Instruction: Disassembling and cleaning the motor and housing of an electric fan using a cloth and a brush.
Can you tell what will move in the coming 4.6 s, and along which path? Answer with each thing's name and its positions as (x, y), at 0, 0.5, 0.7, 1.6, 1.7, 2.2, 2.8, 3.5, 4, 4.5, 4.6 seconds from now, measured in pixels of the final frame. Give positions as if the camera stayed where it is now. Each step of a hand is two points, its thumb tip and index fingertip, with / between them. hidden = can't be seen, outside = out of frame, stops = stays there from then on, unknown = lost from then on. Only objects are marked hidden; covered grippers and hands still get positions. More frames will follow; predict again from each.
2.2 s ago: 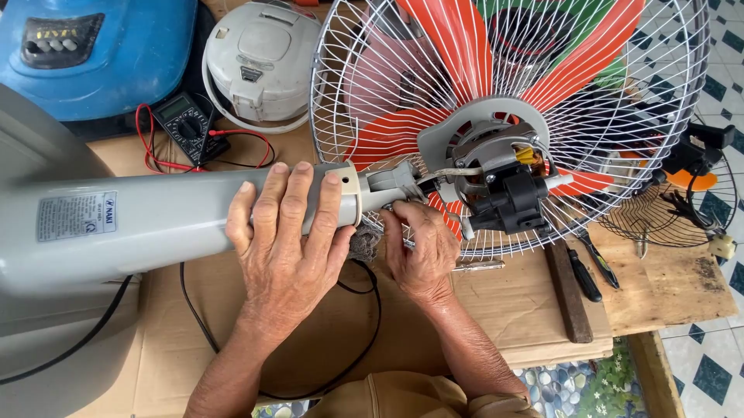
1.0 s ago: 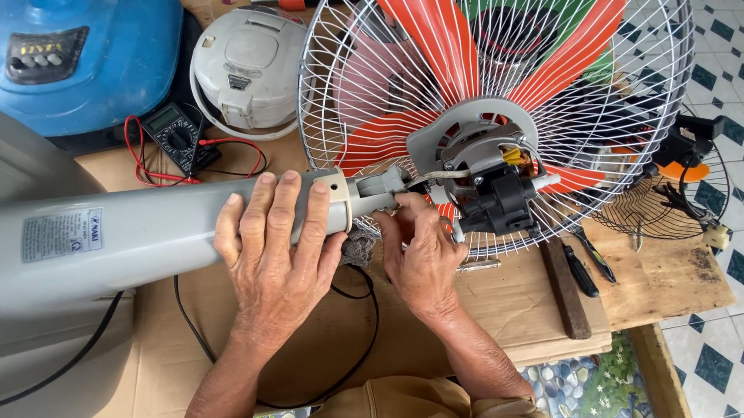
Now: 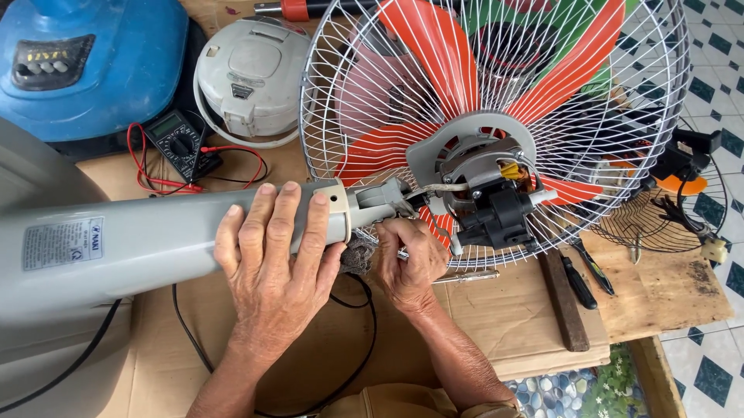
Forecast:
left hand: (340, 244)/(321, 198) (364, 239)/(373, 248) (376, 228)/(375, 233) (378, 231)/(380, 221) (381, 227)/(381, 219) (372, 243)/(379, 228) (370, 242)/(373, 230) (370, 219)/(370, 231) (377, 234)/(372, 224) (380, 230)/(373, 222) (372, 240)/(375, 223)
right hand: (388, 223)/(392, 228) (393, 230)/(395, 235) (388, 238)/(385, 227) (392, 250)/(391, 225) (392, 251)/(390, 225) (382, 253)/(386, 222) (383, 254)/(384, 225) (371, 266)/(390, 231) (368, 275)/(386, 230) (369, 295)/(388, 227) (372, 296)/(391, 228)

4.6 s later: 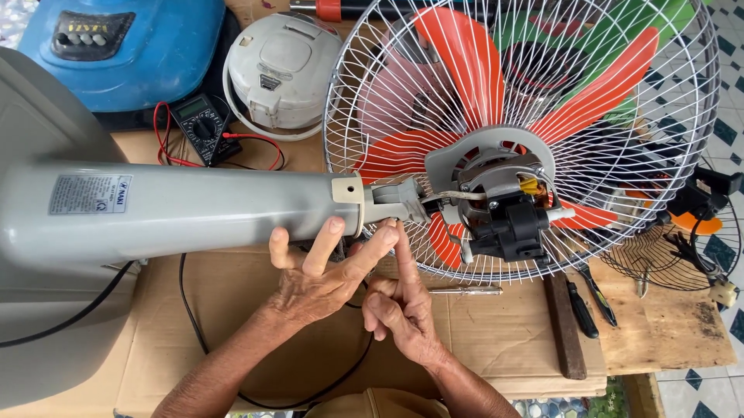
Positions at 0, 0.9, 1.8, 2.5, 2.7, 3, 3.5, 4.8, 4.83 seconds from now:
left hand: (384, 240)/(390, 223) (386, 219)/(389, 219) (380, 242)/(388, 229) (386, 235)/(386, 231) (386, 235)/(387, 229) (386, 235)/(392, 224) (385, 235)/(387, 223) (388, 240)/(389, 232) (389, 242)/(390, 231)
right hand: (377, 296)/(404, 230) (391, 288)/(417, 232) (387, 266)/(400, 229) (397, 262)/(401, 230) (397, 260)/(401, 228) (395, 261)/(400, 227) (392, 267)/(404, 229) (399, 261)/(413, 230) (400, 262)/(412, 231)

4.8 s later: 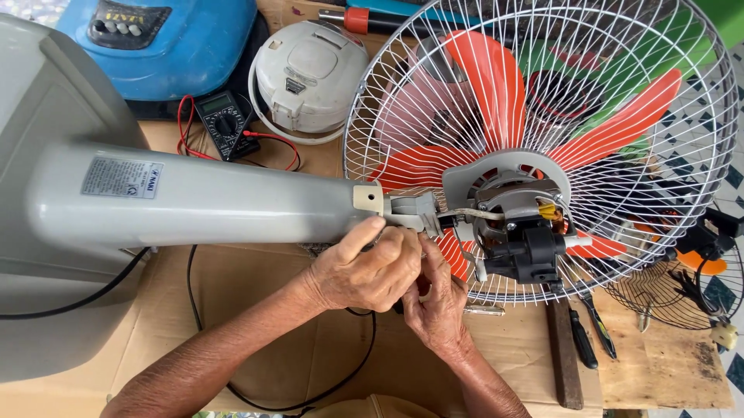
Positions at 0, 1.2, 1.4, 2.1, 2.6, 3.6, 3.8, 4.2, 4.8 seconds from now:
left hand: (408, 251)/(408, 241) (397, 236)/(399, 241) (398, 235)/(400, 238) (399, 235)/(398, 239) (410, 243)/(407, 236) (399, 234)/(405, 230) (399, 233)/(405, 233) (394, 236)/(400, 238) (416, 230)/(397, 224)
right hand: (410, 272)/(426, 243) (393, 273)/(418, 242) (389, 275)/(418, 243) (395, 275)/(417, 242) (389, 283)/(420, 243) (390, 273)/(417, 239) (396, 270)/(420, 240) (389, 268)/(415, 238) (379, 286)/(411, 241)

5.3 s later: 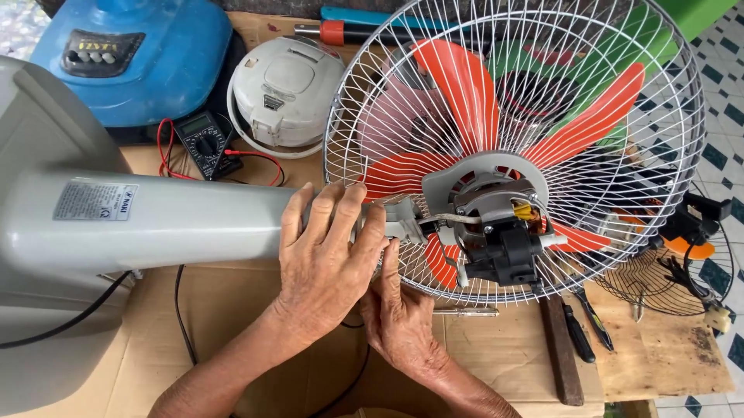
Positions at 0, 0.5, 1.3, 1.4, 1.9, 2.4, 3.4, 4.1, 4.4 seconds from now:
left hand: (372, 212)/(375, 206) (361, 211)/(372, 206) (367, 212)/(377, 210) (371, 215)/(377, 211) (368, 210)/(374, 214) (364, 215)/(374, 211) (380, 254)/(387, 247) (393, 239)/(393, 228) (393, 239)/(391, 235)
right hand: (365, 289)/(399, 251) (352, 303)/(400, 249) (372, 283)/(398, 248) (373, 284)/(400, 248) (357, 299)/(399, 250) (377, 280)/(400, 248) (378, 290)/(401, 247) (388, 287)/(401, 249) (389, 285)/(402, 247)

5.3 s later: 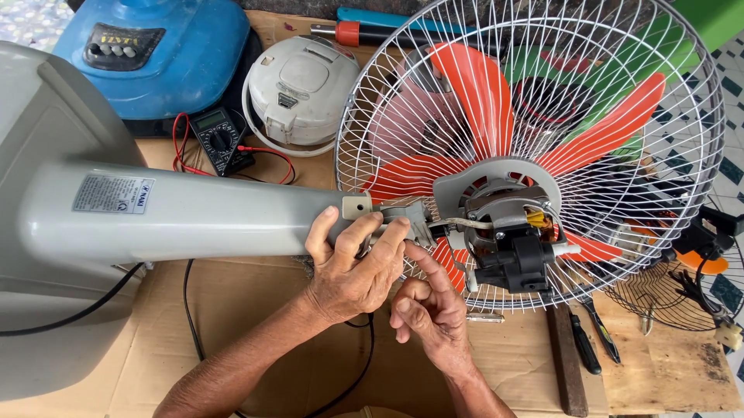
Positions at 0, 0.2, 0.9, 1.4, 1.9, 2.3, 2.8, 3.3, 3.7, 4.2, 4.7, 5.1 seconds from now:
small metal nut: hidden hidden (406, 276) (398, 269) (391, 282) (400, 249) (399, 242) stops
left hand: (396, 241)/(400, 228) (389, 243)/(394, 239) (401, 279)/(400, 273) (389, 285)/(384, 266) (388, 284)/(390, 290) (381, 285)/(379, 269) (377, 261)/(394, 249) (381, 263)/(393, 249) (380, 262)/(393, 245) (384, 264)/(393, 243) (396, 267)/(396, 243) (381, 265)/(392, 247)
right hand: (402, 301)/(409, 245) (401, 302)/(408, 249) (407, 287)/(400, 276) (389, 268)/(403, 258) (386, 293)/(396, 273) (394, 251)/(411, 248) (403, 241)/(415, 245) (401, 243)/(409, 246) (407, 257)/(409, 246) (408, 275)/(409, 248) (404, 284)/(417, 244) (399, 275)/(411, 250)

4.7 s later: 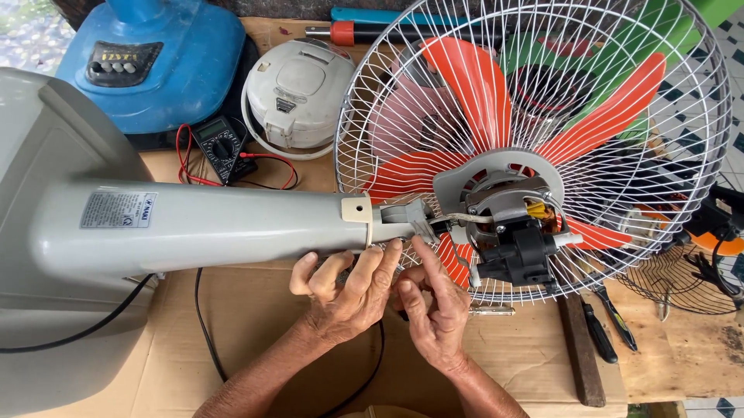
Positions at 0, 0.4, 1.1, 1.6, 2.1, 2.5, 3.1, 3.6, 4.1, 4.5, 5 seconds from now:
left hand: (396, 267)/(396, 242) (381, 265)/(393, 246) (375, 262)/(392, 249) (365, 256)/(363, 216) (404, 238)/(361, 211) (395, 236)/(364, 215) (374, 230)/(384, 244) (390, 244)/(392, 244) (387, 246)/(392, 247) (384, 246)/(387, 248) (386, 243)/(390, 242)
right hand: (406, 283)/(417, 242) (402, 274)/(412, 248) (412, 269)/(404, 245) (374, 294)/(403, 250) (381, 317)/(412, 244) (404, 283)/(410, 247) (396, 291)/(411, 247) (395, 299)/(410, 246) (396, 286)/(409, 251) (397, 278)/(406, 247) (396, 279)/(405, 249)

